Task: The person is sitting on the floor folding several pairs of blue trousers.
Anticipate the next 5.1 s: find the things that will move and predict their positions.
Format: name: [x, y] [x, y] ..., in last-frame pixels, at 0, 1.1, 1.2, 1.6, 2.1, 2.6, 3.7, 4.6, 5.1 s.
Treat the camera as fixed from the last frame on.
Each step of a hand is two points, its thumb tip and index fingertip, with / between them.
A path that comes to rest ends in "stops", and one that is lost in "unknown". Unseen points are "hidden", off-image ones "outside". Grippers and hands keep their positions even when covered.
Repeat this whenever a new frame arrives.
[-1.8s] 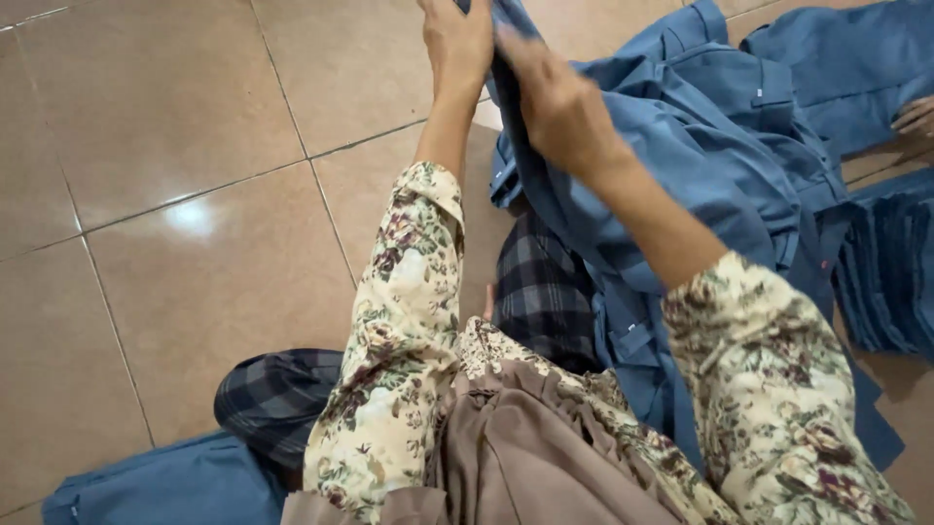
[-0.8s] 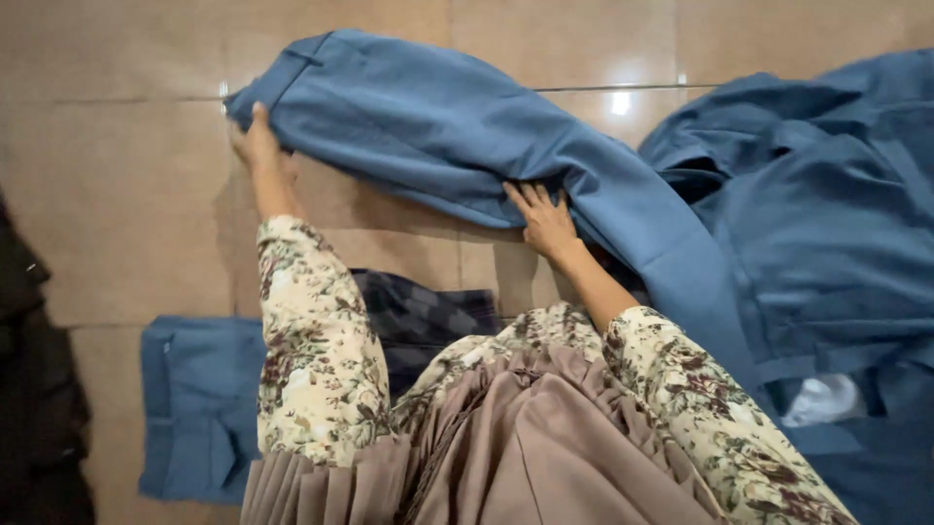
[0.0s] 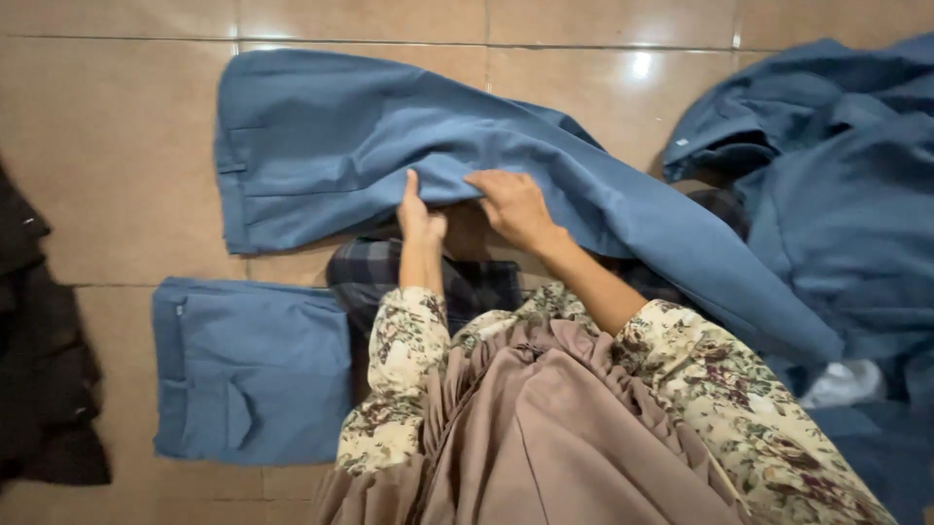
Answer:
blue trousers: [482, 143] [415, 162] [414, 156] [433, 146] [416, 150] [432, 151] [415, 156] [491, 135] [514, 157]
left hand: [409, 157]/[414, 177] [355, 197]/[322, 209] [425, 207]/[414, 196] [474, 220]/[473, 168] [438, 215]/[431, 192] [430, 198]/[432, 191] [400, 216]/[400, 209] [434, 197]/[437, 182] [568, 250]/[584, 212]
right hand: [483, 197]/[467, 179] [631, 194]/[666, 163] [636, 183]/[647, 176] [603, 84]/[605, 59] [533, 207]/[537, 189] [628, 153]/[640, 139] [598, 186]/[618, 178] [794, 113]/[840, 75] [839, 89]/[887, 39]

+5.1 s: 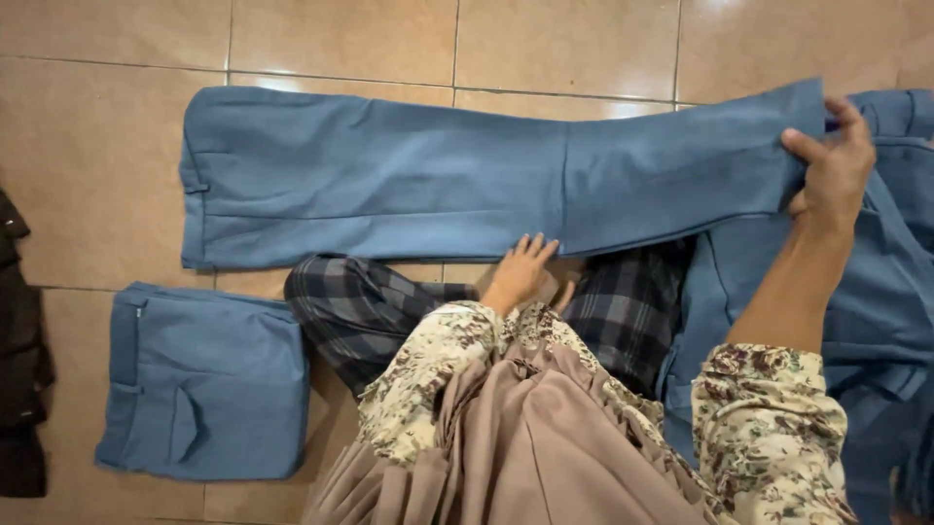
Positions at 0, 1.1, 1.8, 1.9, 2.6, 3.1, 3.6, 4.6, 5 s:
blue trousers: [489, 182] [392, 182] [431, 172] [479, 170] [461, 170] [446, 193] [428, 199] [458, 197] [447, 197]
left hand: [538, 275]/[556, 239] [412, 212]/[394, 195] [458, 235]/[450, 209] [498, 238]/[493, 208] [366, 197]/[363, 212] [389, 213]/[373, 219] [425, 152]/[387, 116] [426, 132]/[421, 121] [399, 169]/[395, 160]
right hand: [786, 141]/[827, 100] [572, 211]/[589, 198] [622, 186]/[633, 179] [665, 176]/[664, 168] [432, 214]/[440, 180] [489, 277]/[478, 230] [509, 255]/[504, 238] [503, 232]/[506, 205] [501, 237]/[502, 210]

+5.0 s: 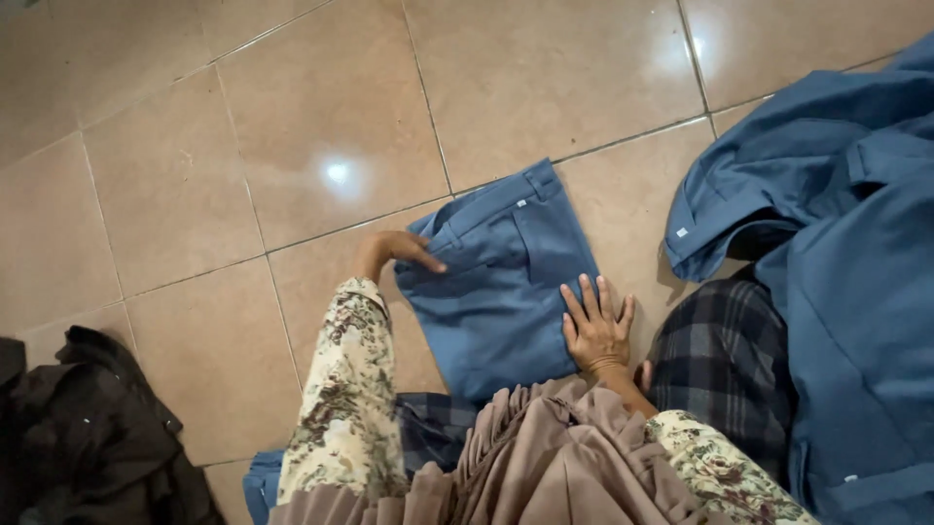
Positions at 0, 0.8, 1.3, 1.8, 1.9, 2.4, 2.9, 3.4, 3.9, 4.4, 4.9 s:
blue trousers: [496, 284] [498, 291] [498, 283] [523, 280] [521, 284] [502, 305] outside outside outside outside outside
left hand: [439, 269]/[434, 254] [499, 201]/[487, 178] [511, 200]/[497, 174] [469, 324]/[442, 326] [471, 328]/[441, 332] [444, 353]/[429, 349] outside outside outside [239, 514]/outside [366, 372]/[342, 367]
right hand: [566, 314]/[560, 286] [559, 314]/[551, 286] [556, 316]/[550, 289] [585, 316]/[591, 287] [588, 314]/[603, 281] [559, 295]/[569, 267] outside [334, 519]/[309, 492] outside/[284, 521] [296, 444]/[271, 419] [455, 345]/[453, 313]

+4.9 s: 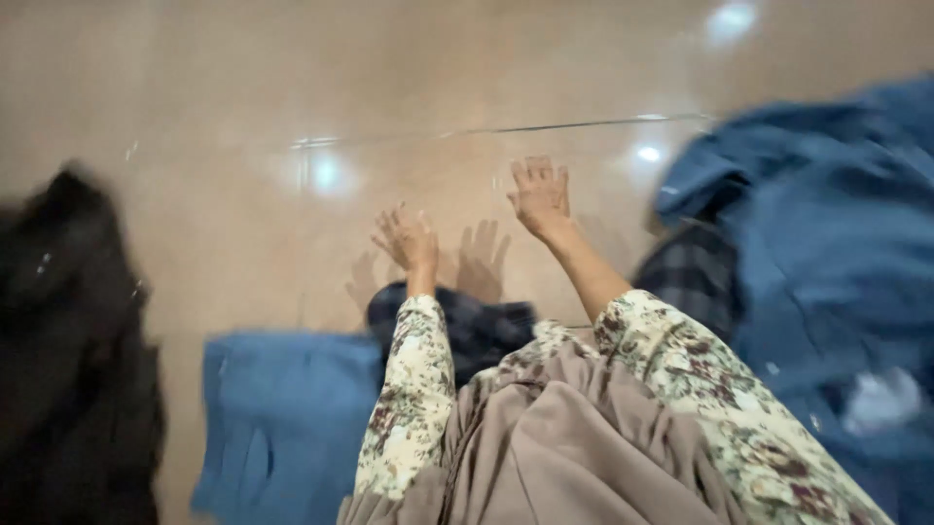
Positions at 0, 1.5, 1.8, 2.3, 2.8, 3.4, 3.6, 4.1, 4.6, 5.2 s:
blue trousers: [839, 262] outside [933, 305] outside outside [843, 256] [840, 258] [722, 234] [560, 228] [469, 231]
left hand: [422, 212]/[400, 206] [824, 231]/[850, 206] [768, 230]/[759, 220] [838, 184]/[772, 171] [724, 136]/[730, 141] [663, 103]/[656, 115] [649, 91]/[630, 102] [466, 82]/[460, 93] [311, 142]/[315, 139] [284, 260]/[258, 259]
right hand: [510, 197]/[514, 166] outside outside outside outside [702, 148]/[696, 126] [736, 215]/[729, 205] [709, 246]/[712, 256] [537, 253]/[539, 242] [531, 256]/[533, 260]

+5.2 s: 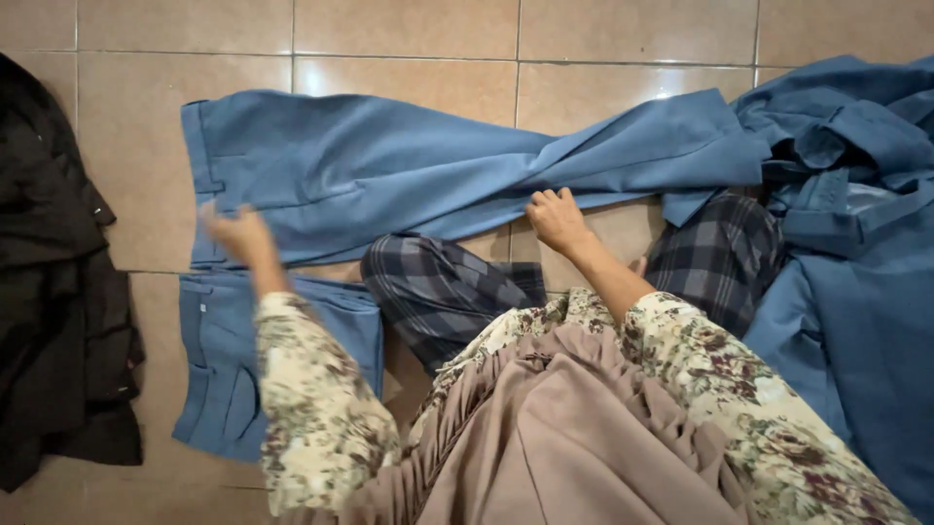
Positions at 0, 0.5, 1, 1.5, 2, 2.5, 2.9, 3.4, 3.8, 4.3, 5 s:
blue trousers: [460, 175] [473, 157] [494, 148] [516, 98] [482, 144] [462, 157] [454, 155] [479, 133] [468, 76] [529, 143] [440, 154]
left hand: [242, 204]/[210, 202] [495, 195]/[492, 171] [499, 165]/[500, 159] [458, 109]/[458, 99] [489, 215]/[479, 205] [474, 218]/[475, 208] [467, 214]/[469, 211] [444, 182]/[452, 174] [408, 119]/[410, 94] [527, 223]/[539, 210] [443, 173]/[448, 185]
right hand: [532, 208]/[534, 214] [701, 107]/[692, 102] [725, 82]/[712, 75] outside [748, 140]/[746, 128] [737, 179]/[726, 131] [762, 132]/[756, 131] outside outside [860, 106]/[866, 81] [558, 162]/[521, 162]

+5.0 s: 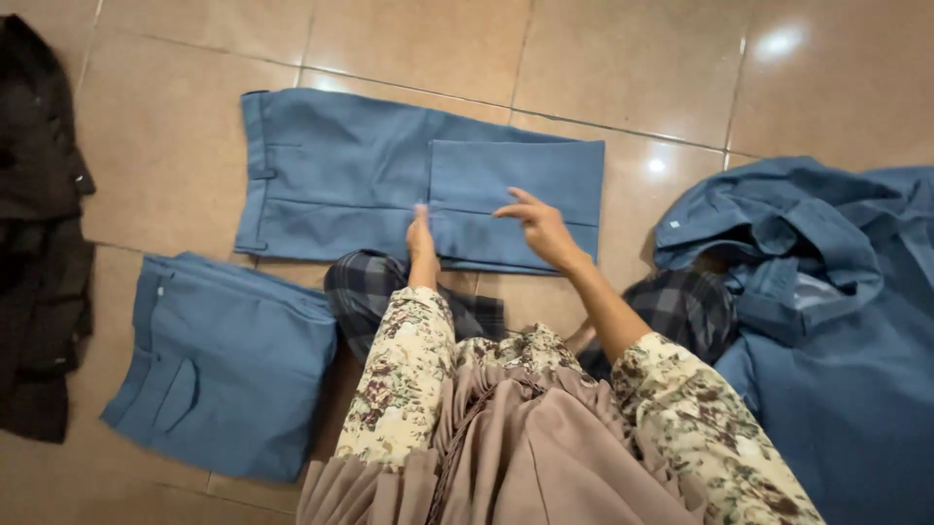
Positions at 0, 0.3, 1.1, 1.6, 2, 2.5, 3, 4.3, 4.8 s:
blue trousers: [420, 182] [424, 182] [608, 192] [529, 182] [527, 190] [457, 239] [532, 199] [140, 292] [220, 395]
left hand: [420, 202]/[424, 213] [441, 237]/[423, 206] [535, 218]/[542, 204] [432, 204]/[434, 217] [469, 226]/[451, 231] [443, 234]/[401, 211] [522, 187]/[502, 167] [47, 339]/[49, 364] [264, 476]/[267, 482]
right hand: [531, 219]/[495, 212] [582, 234]/[605, 216] [786, 186]/[792, 152] [487, 225]/[492, 201] [528, 289]/[542, 233] [516, 302]/[507, 274] [570, 265]/[576, 261] [251, 249]/[249, 234] [300, 355]/[293, 329]

